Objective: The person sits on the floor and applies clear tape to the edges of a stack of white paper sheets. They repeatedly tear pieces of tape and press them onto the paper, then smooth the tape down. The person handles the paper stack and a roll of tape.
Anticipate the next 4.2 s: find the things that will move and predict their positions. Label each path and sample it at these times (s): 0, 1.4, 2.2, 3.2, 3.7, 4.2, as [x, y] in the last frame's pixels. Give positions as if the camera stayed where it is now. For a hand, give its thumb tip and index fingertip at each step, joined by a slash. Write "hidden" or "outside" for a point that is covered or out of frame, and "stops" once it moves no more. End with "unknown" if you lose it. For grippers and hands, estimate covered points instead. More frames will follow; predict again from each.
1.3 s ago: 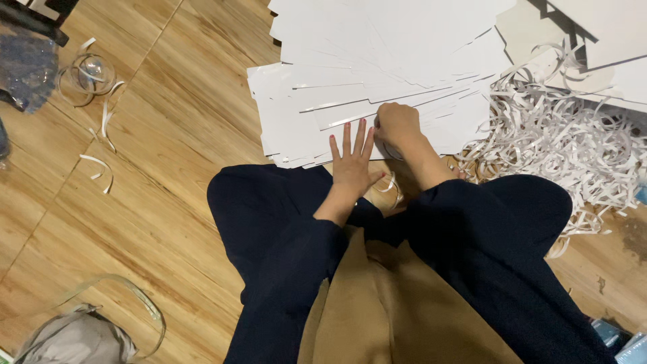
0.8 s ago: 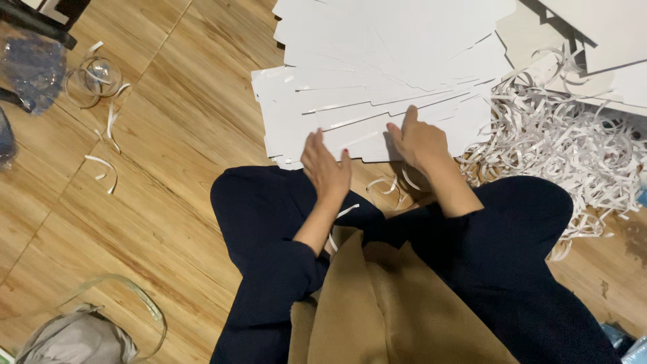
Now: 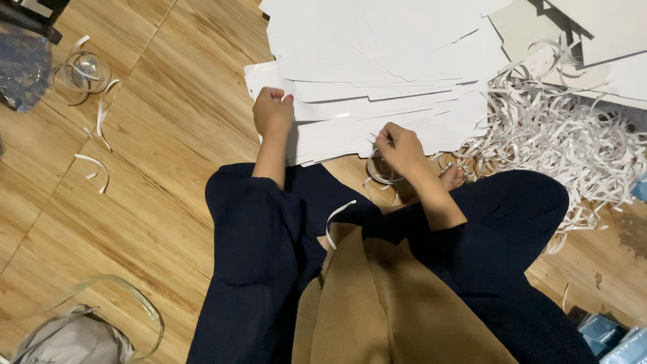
curled white tape backing strip: hidden [302, 165] [302, 167] [359, 162] [360, 161] [386, 145]
left hand: [288, 99]/[282, 96] [281, 157]/[281, 147] [284, 156]/[280, 148] [284, 151]/[281, 146] [281, 151]/[276, 144] [353, 176]/[340, 131]
right hand: [377, 139]/[381, 143] [297, 149]/[297, 153] [294, 147]/[298, 146] [351, 136]/[355, 135] [353, 131]/[355, 134] [347, 126]/[347, 132]

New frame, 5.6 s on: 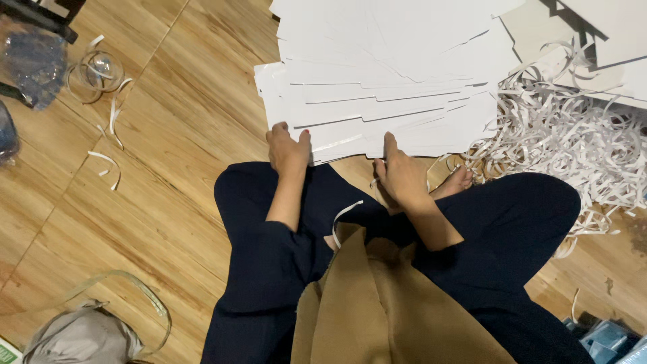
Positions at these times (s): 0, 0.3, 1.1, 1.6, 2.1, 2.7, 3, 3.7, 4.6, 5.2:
stack of white paper sheets: [384, 71] [386, 74] [387, 73] [385, 68] [384, 67] [385, 59] [385, 44] [357, 84] [361, 64] [377, 55]
left hand: [306, 132]/[284, 127] [303, 135]/[292, 132] [310, 150]/[292, 132] [323, 113]/[315, 107] [309, 140]/[288, 119] [317, 100]/[327, 82] [318, 107]/[316, 80] [314, 146]/[295, 145] [301, 121]/[280, 90] [337, 62]/[317, 13]
right hand: [378, 162]/[390, 137] [379, 163]/[392, 138] [366, 168]/[361, 144] [369, 166]/[366, 141] [379, 139]/[400, 113] [373, 115]/[378, 66] [410, 65]/[400, 56] [410, 87]/[447, 73] [405, 84]/[421, 70] [377, 106]/[369, 103]

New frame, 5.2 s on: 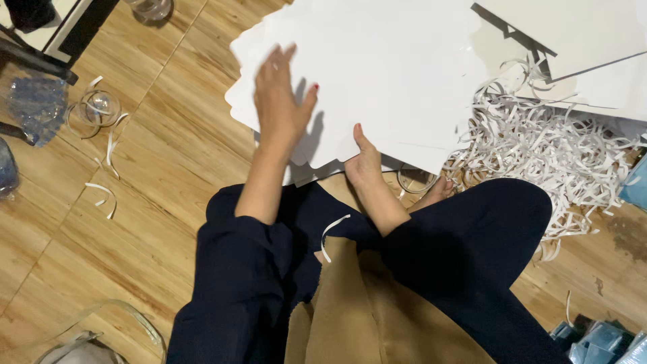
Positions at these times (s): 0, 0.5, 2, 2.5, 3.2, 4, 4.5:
left hand: [313, 87]/[292, 47] [340, 165]/[328, 130] [342, 121]/[334, 124] [337, 113]/[326, 119] [355, 134]/[361, 104] [358, 142]/[358, 108] [343, 160]/[345, 146]
right hand: [356, 125]/[350, 122] [396, 145]/[422, 133] [350, 121]/[351, 120] [351, 106]/[372, 77] [378, 150]/[387, 135] [380, 146]/[390, 139] [371, 139]/[377, 132]

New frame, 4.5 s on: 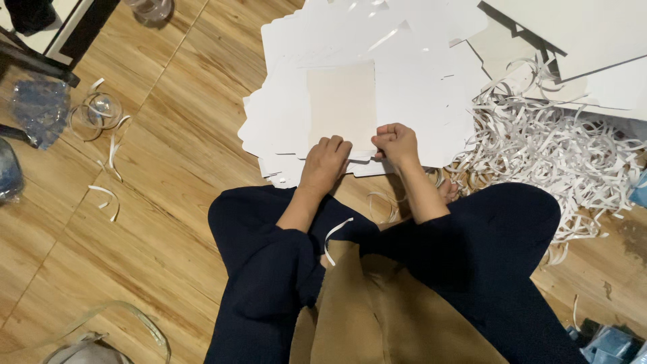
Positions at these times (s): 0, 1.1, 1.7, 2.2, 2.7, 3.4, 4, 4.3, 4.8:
folded white paper sheet: [341, 111] [340, 110] [342, 112] [350, 21] [330, 110] [330, 110] [329, 110] [331, 112] [349, 81]
left hand: [345, 160]/[348, 147] [339, 151]/[333, 150] [351, 155]/[349, 150] [274, 87]/[225, 65] [342, 158]/[337, 155] [350, 150]/[340, 150] [344, 152]/[330, 145] [307, 161]/[296, 157] [300, 119]/[300, 104]
right hand: [374, 139]/[380, 132] [356, 149]/[359, 144] [387, 127]/[384, 119] [415, 53]/[401, 38] [352, 151]/[356, 155] [377, 144]/[377, 143] [359, 146]/[369, 143] [372, 145]/[381, 139] [389, 99]/[407, 52]

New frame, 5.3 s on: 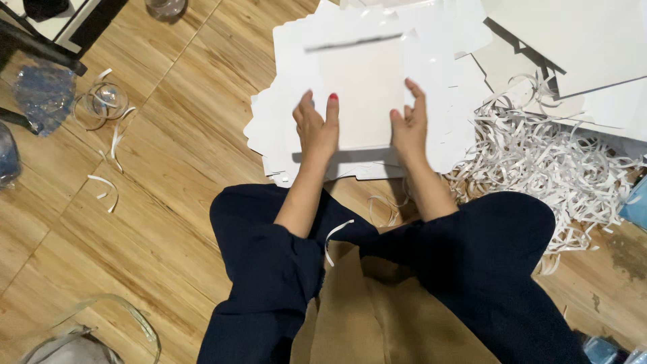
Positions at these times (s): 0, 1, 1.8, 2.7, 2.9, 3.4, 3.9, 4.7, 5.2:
folded white paper sheet: [359, 95] [359, 121] stops
left hand: [335, 96]/[311, 95] [356, 160]/[360, 88] [354, 162]/[353, 95] unknown
right hand: [398, 111]/[416, 79] [406, 127]/[417, 117] [376, 160]/[376, 160] [377, 159]/[383, 156] [374, 161]/[376, 157] [387, 152]/[389, 152] [377, 98]/[379, 96] [366, 83]/[366, 85] [367, 81]/[367, 82]

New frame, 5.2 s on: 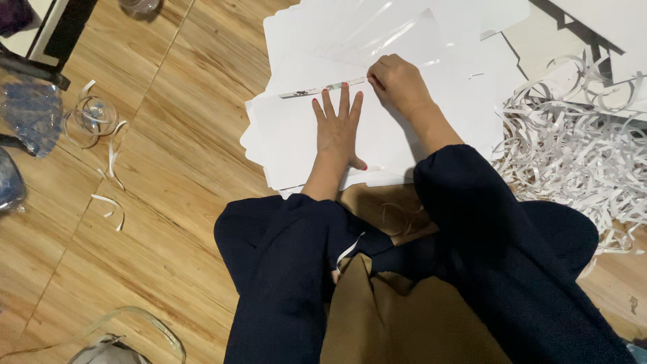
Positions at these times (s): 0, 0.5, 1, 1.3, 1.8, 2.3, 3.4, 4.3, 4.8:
folded white paper sheet: [369, 124] [368, 124] [367, 124] [367, 124] [368, 124] [369, 126] [379, 124] [326, 135] [320, 133]
curled white tape backing strip: hidden hidden hidden hidden [370, 76] [434, 84] hidden hidden hidden
left hand: [364, 169]/[360, 93] [364, 169]/[359, 92] [364, 168]/[359, 91] [363, 168]/[359, 92] [363, 168]/[359, 92] [364, 171]/[360, 94] [367, 173]/[360, 94] [307, 182]/[294, 106] [306, 184]/[291, 104]
right hand: [374, 75]/[375, 77] [373, 77]/[375, 77] [374, 76]/[376, 76] [377, 79]/[373, 78] [366, 87]/[370, 71] [570, 80]/[558, 82] [443, 111]/[438, 122] [334, 120]/[356, 81] [306, 177]/[306, 138]

